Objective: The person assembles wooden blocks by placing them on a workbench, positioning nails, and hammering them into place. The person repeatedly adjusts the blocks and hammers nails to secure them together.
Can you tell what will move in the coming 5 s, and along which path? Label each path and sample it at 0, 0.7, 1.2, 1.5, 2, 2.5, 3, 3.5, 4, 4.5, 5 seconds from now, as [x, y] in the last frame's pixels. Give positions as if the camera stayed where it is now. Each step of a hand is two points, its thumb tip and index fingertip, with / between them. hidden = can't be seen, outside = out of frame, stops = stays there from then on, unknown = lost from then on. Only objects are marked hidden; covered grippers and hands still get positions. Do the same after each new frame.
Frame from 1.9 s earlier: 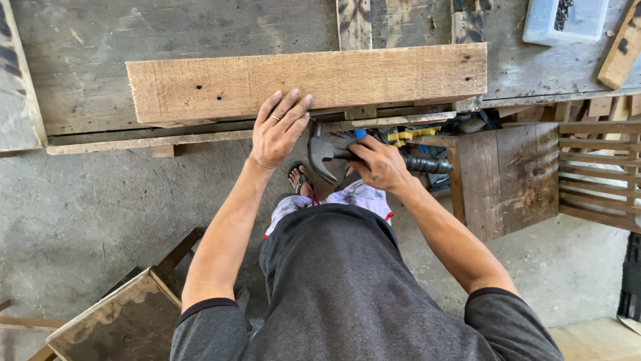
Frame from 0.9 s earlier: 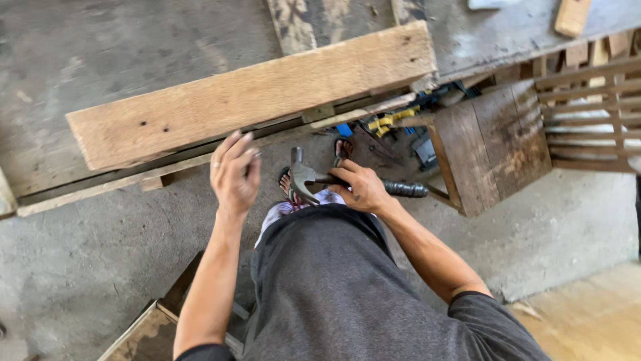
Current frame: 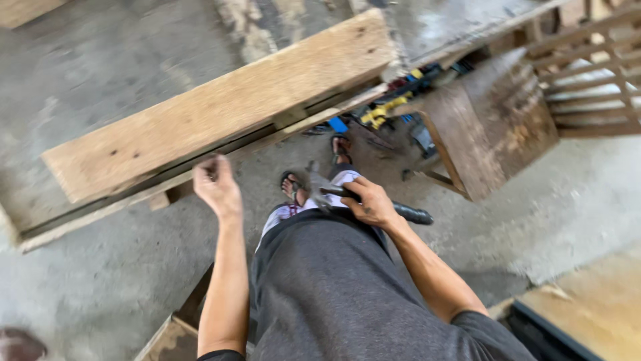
claw hammer with black handle: [359, 199] [374, 210] [378, 189] [375, 135] [317, 138] [375, 110] [355, 128] [347, 129] [417, 112] [487, 136] [484, 87]
steel nail: hidden [241, 104] [249, 101] [253, 100] [257, 102] stops
left hand: [222, 153]/[218, 154] [245, 103]/[241, 94] [258, 102]/[254, 96] [262, 103]/[256, 96] [264, 105]/[260, 96] [240, 138]/[214, 67] [242, 139]/[223, 73] [238, 139]/[221, 71] [240, 141]/[224, 72] stops
right hand: [345, 200]/[345, 187] [362, 214]/[357, 186] [366, 195]/[362, 164] [363, 166]/[370, 125] [306, 150]/[287, 110] [351, 135]/[359, 80] [335, 146]/[334, 97] [327, 141]/[322, 97] [375, 152]/[387, 101] [371, 148]/[366, 119] [426, 138]/[432, 89]

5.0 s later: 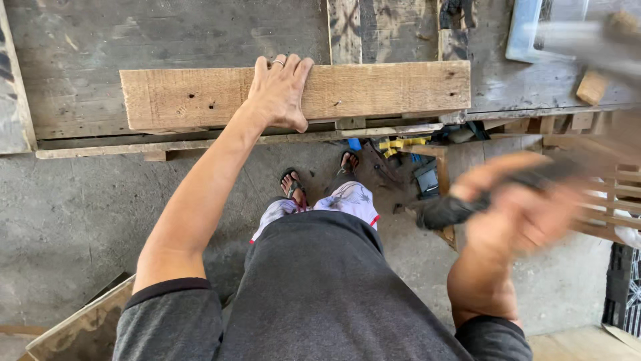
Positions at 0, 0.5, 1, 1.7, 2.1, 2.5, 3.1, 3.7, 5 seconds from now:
claw hammer with black handle: [561, 168] [512, 156] [513, 133] [553, 225] [406, 132] [421, 135] [474, 82] [493, 96] [505, 75]
left hand: [295, 129]/[306, 65] [299, 126]/[307, 63] [301, 125]/[308, 61] [303, 127]/[309, 63] [303, 124]/[309, 61] [301, 126]/[305, 56] [304, 128]/[309, 73] [323, 114]/[319, 81] [309, 64]/[309, 59]
right hand: [516, 195]/[542, 158] [477, 198]/[466, 174] [485, 159]/[489, 136] [485, 182]/[500, 162] [394, 146]/[406, 127] [413, 135]/[418, 126] [500, 82]/[502, 70] outside [492, 82]/[505, 74]

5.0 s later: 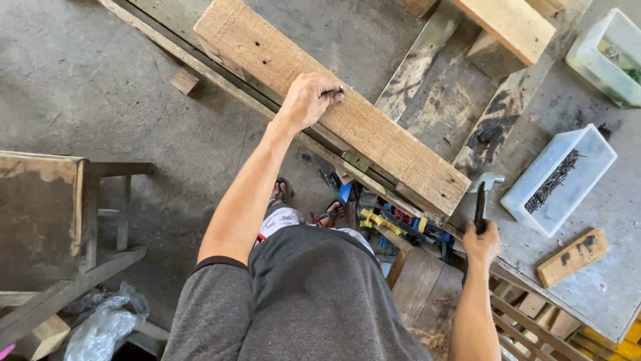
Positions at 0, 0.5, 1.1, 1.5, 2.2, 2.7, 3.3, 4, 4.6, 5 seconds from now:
claw hammer with black handle: [481, 219] [469, 209] [411, 148] [480, 158] [508, 306] [498, 273] [451, 246] [381, 165] [397, 216] [488, 208]
steel nail: [337, 92] [339, 99] [343, 103] [343, 104] [343, 104] [343, 104] hidden hidden hidden hidden
left hand: [340, 93]/[343, 90] [342, 103]/[343, 97] [346, 104]/[345, 100] [310, 49]/[315, 38] [306, 53]/[310, 30] [306, 54]/[311, 29] [309, 56]/[314, 29] [303, 57]/[308, 28] [288, 57]/[296, 33] [286, 43]/[291, 21]
right hand: [468, 216]/[481, 217] [459, 219]/[456, 207] [385, 160]/[393, 138] [435, 190]/[445, 163] [496, 318]/[463, 261] [434, 232]/[442, 207] [401, 210]/[406, 187] [370, 165]/[374, 173] [387, 215]/[392, 213] [485, 208]/[496, 206]

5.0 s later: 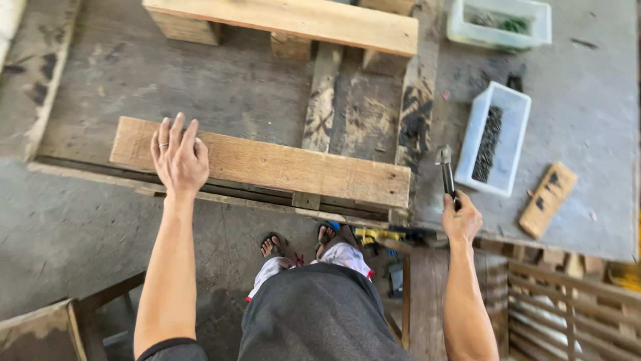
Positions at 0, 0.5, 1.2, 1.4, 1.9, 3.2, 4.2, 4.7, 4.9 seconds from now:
brown plank with blocks nailed underneath: [260, 163] [274, 164] [282, 83] [275, 47] [287, 45] [275, 44] [243, 34] stops
left hand: [199, 135]/[196, 116] [179, 136]/[126, 129] [137, 67]/[132, 69] [145, 19]/[137, 21] outside outside [157, 279]/[144, 274] outside outside
right hand: [446, 193]/[455, 187] [392, 196]/[411, 178] [418, 101]/[429, 92] [410, 68]/[421, 60] [407, 56]/[411, 52] [402, 50]/[414, 46] [302, 191]/[301, 172] [152, 182]/[150, 163] [121, 187]/[123, 165]

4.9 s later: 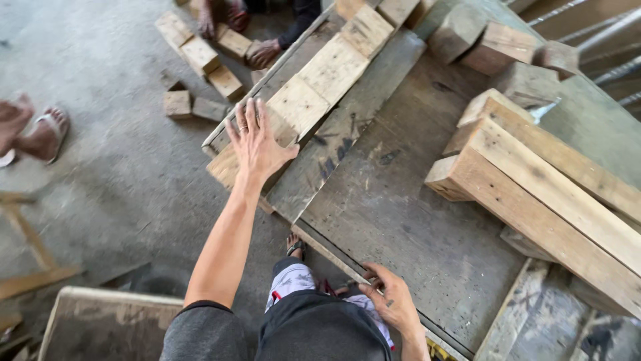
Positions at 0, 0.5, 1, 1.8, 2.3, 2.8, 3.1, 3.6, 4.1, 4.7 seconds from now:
tan wooden block with a round knot: [250, 152] [252, 147] [323, 211] [468, 340] [472, 339] [472, 339] [472, 339] [472, 339] [472, 339] [479, 335]
small pale wooden cube: [298, 106] [298, 106] [298, 106] [298, 106] [298, 106] [276, 116] [228, 147] [389, 232] [429, 270] [372, 272]
long pale wooden block: [334, 69] [334, 69] [334, 69] [334, 69] [334, 69] [324, 78] [302, 120] [459, 289] outside outside
left hand: [291, 151]/[253, 100] [270, 171]/[240, 115] [323, 241]/[333, 183] [423, 344]/[468, 313] [302, 137]/[266, 90] [317, 120]/[288, 65] [271, 159]/[259, 94] [387, 287]/[452, 246] [421, 308]/[470, 243] [383, 301]/[422, 254]
right hand: [363, 289]/[367, 266] [340, 249]/[341, 225] [362, 288]/[365, 273] outside [413, 343]/[418, 329] [372, 313]/[380, 297] [381, 306]/[396, 290] [443, 322]/[481, 273] outside [456, 360]/[480, 310]

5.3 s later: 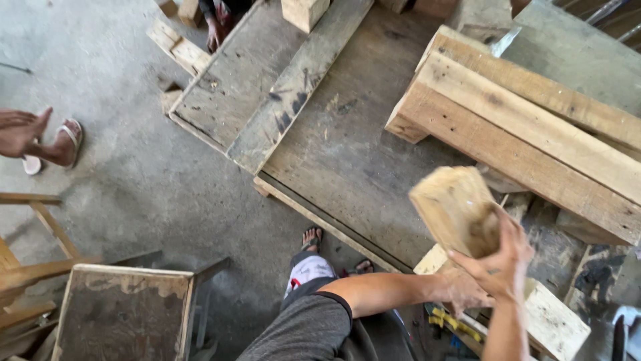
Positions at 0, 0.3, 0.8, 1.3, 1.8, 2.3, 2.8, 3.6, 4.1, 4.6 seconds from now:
tan wooden block with a round knot: [461, 216] [361, 210] [346, 214] [393, 247] [429, 163] [426, 166] [425, 165] [392, 196] [390, 198] [386, 198]
small pale wooden cube: [438, 269] [455, 279] [444, 282] [435, 274] [473, 198] [473, 197] [465, 198] [438, 226] [437, 229] [425, 230]
left hand: [472, 319]/[520, 302] [412, 322]/[434, 308] [308, 230]/[322, 172] [351, 255]/[373, 204] [400, 177]/[402, 125] [388, 174]/[398, 130] [387, 168]/[401, 127] [354, 201]/[363, 163] [354, 206]/[360, 165] [352, 213]/[379, 168]
right hand: [452, 254]/[497, 205] [364, 249]/[365, 198] [393, 294]/[428, 244] [441, 302]/[452, 253] [472, 223]/[488, 194] [466, 220]/[481, 195] [461, 221]/[474, 198] [441, 254]/[451, 233] [435, 256]/[447, 237] [421, 259]/[450, 211]

